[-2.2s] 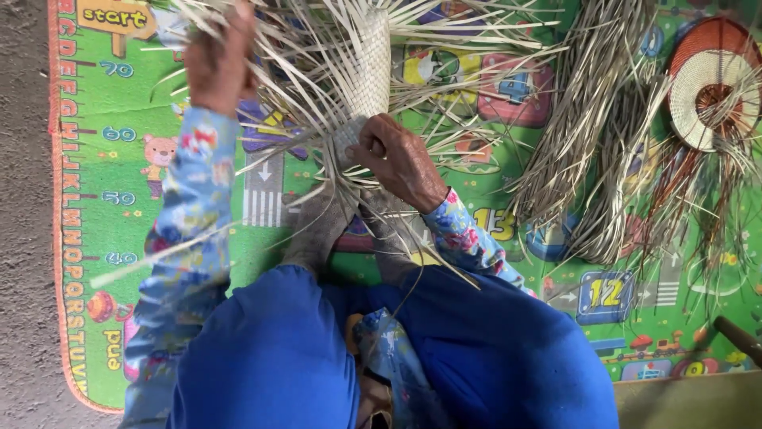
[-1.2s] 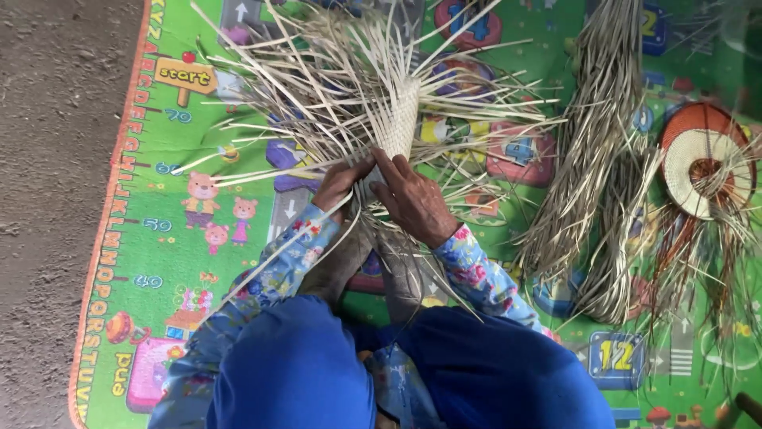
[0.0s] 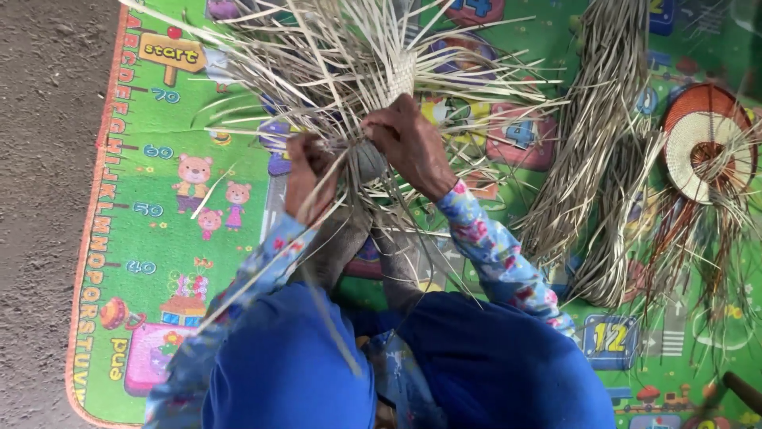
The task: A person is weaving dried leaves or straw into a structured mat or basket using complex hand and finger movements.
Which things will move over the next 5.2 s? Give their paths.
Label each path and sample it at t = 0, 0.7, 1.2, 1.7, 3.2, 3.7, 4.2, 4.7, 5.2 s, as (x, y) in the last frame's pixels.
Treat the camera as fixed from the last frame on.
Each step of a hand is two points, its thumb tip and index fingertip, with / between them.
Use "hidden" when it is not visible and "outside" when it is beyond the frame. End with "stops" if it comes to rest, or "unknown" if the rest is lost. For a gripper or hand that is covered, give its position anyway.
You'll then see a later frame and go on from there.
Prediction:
left hand: (347, 158)/(321, 139) (348, 160)/(354, 163) (358, 155)/(359, 157) (355, 161)/(357, 162) (369, 160)/(369, 157) (352, 155)/(361, 149) (363, 157)/(364, 156) (363, 152)/(365, 159) (365, 156)/(372, 159)
right hand: (368, 129)/(364, 122) (397, 159)/(393, 132) (370, 154)/(363, 152) (370, 156)/(362, 147) (360, 163)/(360, 150) (370, 160)/(376, 146) (371, 147)/(369, 147) (385, 170)/(372, 162) (378, 155)/(370, 147)

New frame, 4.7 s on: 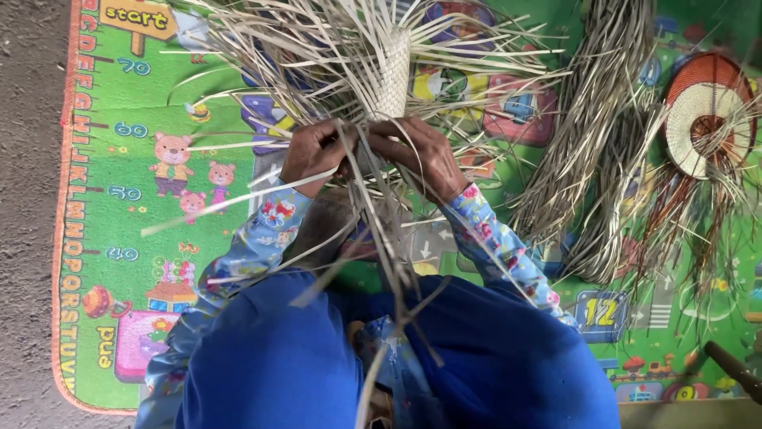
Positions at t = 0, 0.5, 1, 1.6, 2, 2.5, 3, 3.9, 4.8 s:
partly woven straw basket with loose strands: (383, 86) (380, 89) (376, 90) (376, 87) (373, 88) (377, 86) (376, 92) (366, 60) (357, 62)
left hand: (354, 130)/(357, 138) (356, 135)/(364, 138) (352, 126)/(356, 130) (358, 131)/(364, 131) (346, 119)/(344, 135) (337, 117)/(341, 120) (257, 49)/(270, 73) (362, 32)/(356, 41) (354, 96)/(350, 82)
right hand: (379, 151)/(364, 142) (371, 135)/(362, 125) (375, 155)/(365, 150) (357, 122)/(358, 111) (372, 154)/(368, 140) (341, 170)/(345, 137) (395, 139)/(379, 106) (331, 164)/(338, 132) (447, 149)/(409, 163)

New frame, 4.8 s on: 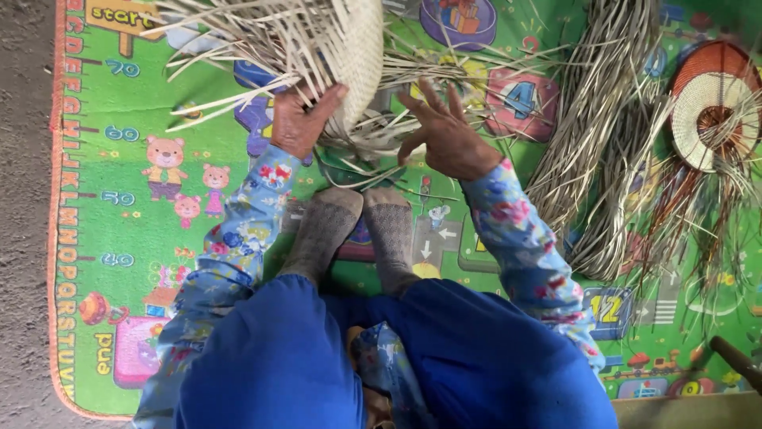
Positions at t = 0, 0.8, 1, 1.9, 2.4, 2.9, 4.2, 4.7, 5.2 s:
partly woven straw basket with loose strands: (348, 60) (364, 57) (360, 57) (362, 50) (350, 51) (347, 59) stops
left hand: (346, 96)/(342, 81) (352, 104)/(345, 99) (356, 101)/(334, 96) (346, 80)/(327, 49) (291, 88)/(272, 71) (317, 109)/(308, 114) (326, 116)/(340, 121) (330, 125)/(340, 119) (333, 119)/(348, 121)
right hand: (443, 149)/(404, 163) (360, 112)/(345, 86) (349, 102)/(341, 89) (292, 85)/(300, 97) (332, 83)/(342, 86) (330, 88)/(344, 92) (337, 110)/(334, 98) (329, 113)/(323, 107) (348, 125)/(334, 109)

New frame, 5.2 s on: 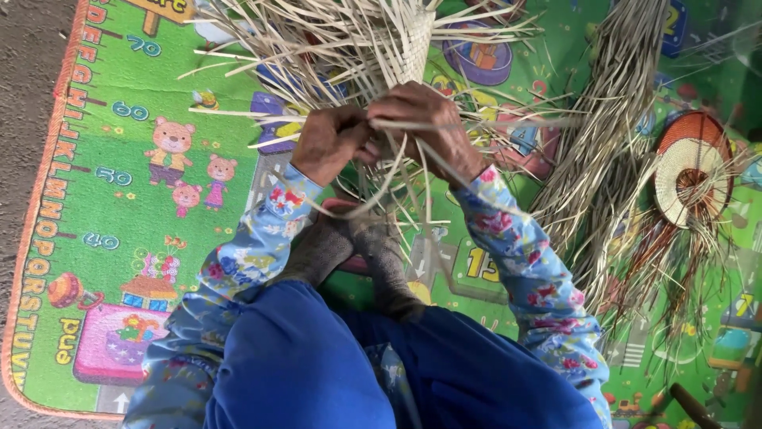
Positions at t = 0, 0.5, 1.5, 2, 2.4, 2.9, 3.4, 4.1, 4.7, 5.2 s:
partly woven straw basket with loose strands: (396, 74) (399, 76) (396, 76) (396, 80) (391, 81) (391, 81) (394, 85) (391, 81) (391, 83) (383, 90)
left hand: (367, 127)/(379, 131) (370, 126)/(378, 123) (376, 133)/(381, 130) (372, 127)/(377, 130) (369, 123)/(376, 121) (371, 129)/(375, 130) (376, 131)/(373, 135) (367, 130)/(373, 123) (379, 120)/(373, 127) (259, 20)/(275, 43)
right hand: (388, 135)/(372, 118) (372, 125)/(367, 109) (384, 121)/(384, 98) (387, 133)/(378, 121) (391, 136)/(386, 128) (391, 137)/(385, 122) (382, 135)/(381, 123) (378, 124)/(372, 115) (354, 181)/(364, 142) (403, 136)/(396, 140)

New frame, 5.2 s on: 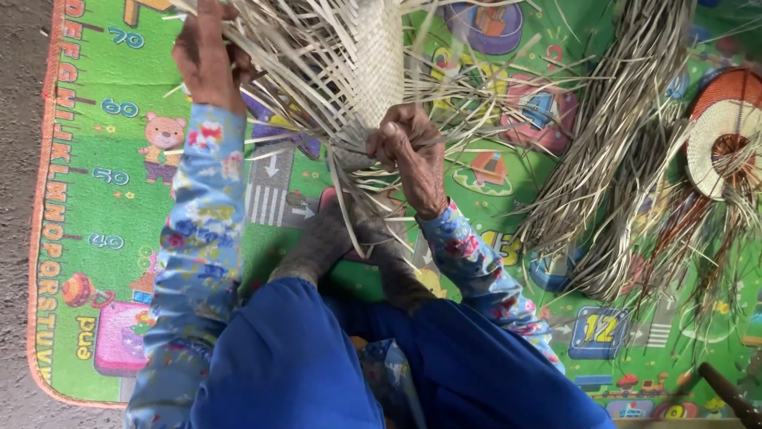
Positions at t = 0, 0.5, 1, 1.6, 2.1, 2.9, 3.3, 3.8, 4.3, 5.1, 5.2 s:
partly woven straw basket with loose strands: (367, 72) (356, 69) (362, 73) (366, 59) (374, 53) (364, 68) (357, 69) (361, 60) stops
left hand: (224, 2)/(248, 27) (350, 99)/(347, 114) (363, 108)/(358, 113) (355, 102)/(343, 84) (300, 121)/(288, 110) (327, 113)/(320, 123) (327, 118)/(327, 132) (342, 118)/(341, 124) (338, 124)/(342, 126) (339, 125)/(347, 120) (342, 126)/(351, 125)
right hand: (388, 124)/(383, 127) (421, 110)/(451, 88) (366, 129)/(343, 110) (356, 99)/(354, 87) (314, 138)/(303, 117) (355, 99)/(346, 88) (384, 108)/(386, 76) (358, 109)/(338, 110) (343, 115)/(351, 104) (340, 108)/(356, 106) (339, 104)/(357, 103)

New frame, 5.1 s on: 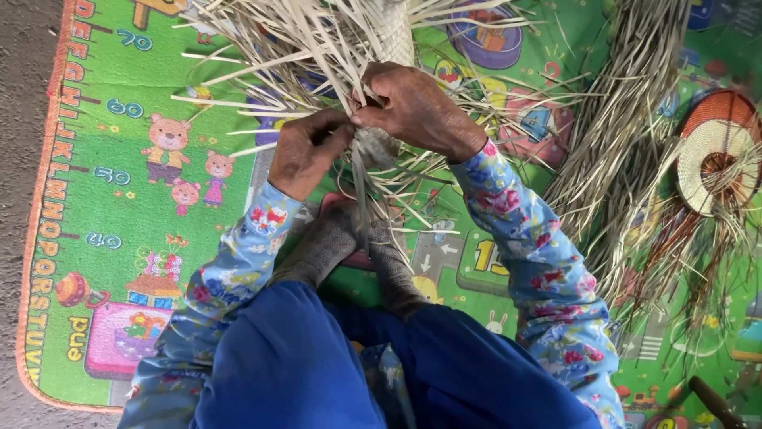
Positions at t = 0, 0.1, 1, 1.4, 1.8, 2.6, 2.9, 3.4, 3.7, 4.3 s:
left hand: (349, 132)/(357, 127) (353, 133)/(361, 133) (362, 128)/(359, 141) (347, 122)/(348, 131) (358, 123)/(364, 125) (355, 125)/(360, 129) (349, 115)/(349, 121) (331, 116)/(346, 123) (350, 115)/(351, 119) (349, 129)/(340, 119)
right hand: (352, 116)/(368, 114) (352, 112)/(368, 111) (358, 113)/(376, 109) (354, 125)/(356, 130) (354, 109)/(361, 107) (361, 112)/(369, 117) (381, 114)/(358, 119) (360, 96)/(362, 107) (359, 105)/(361, 107) (349, 138)/(341, 118)

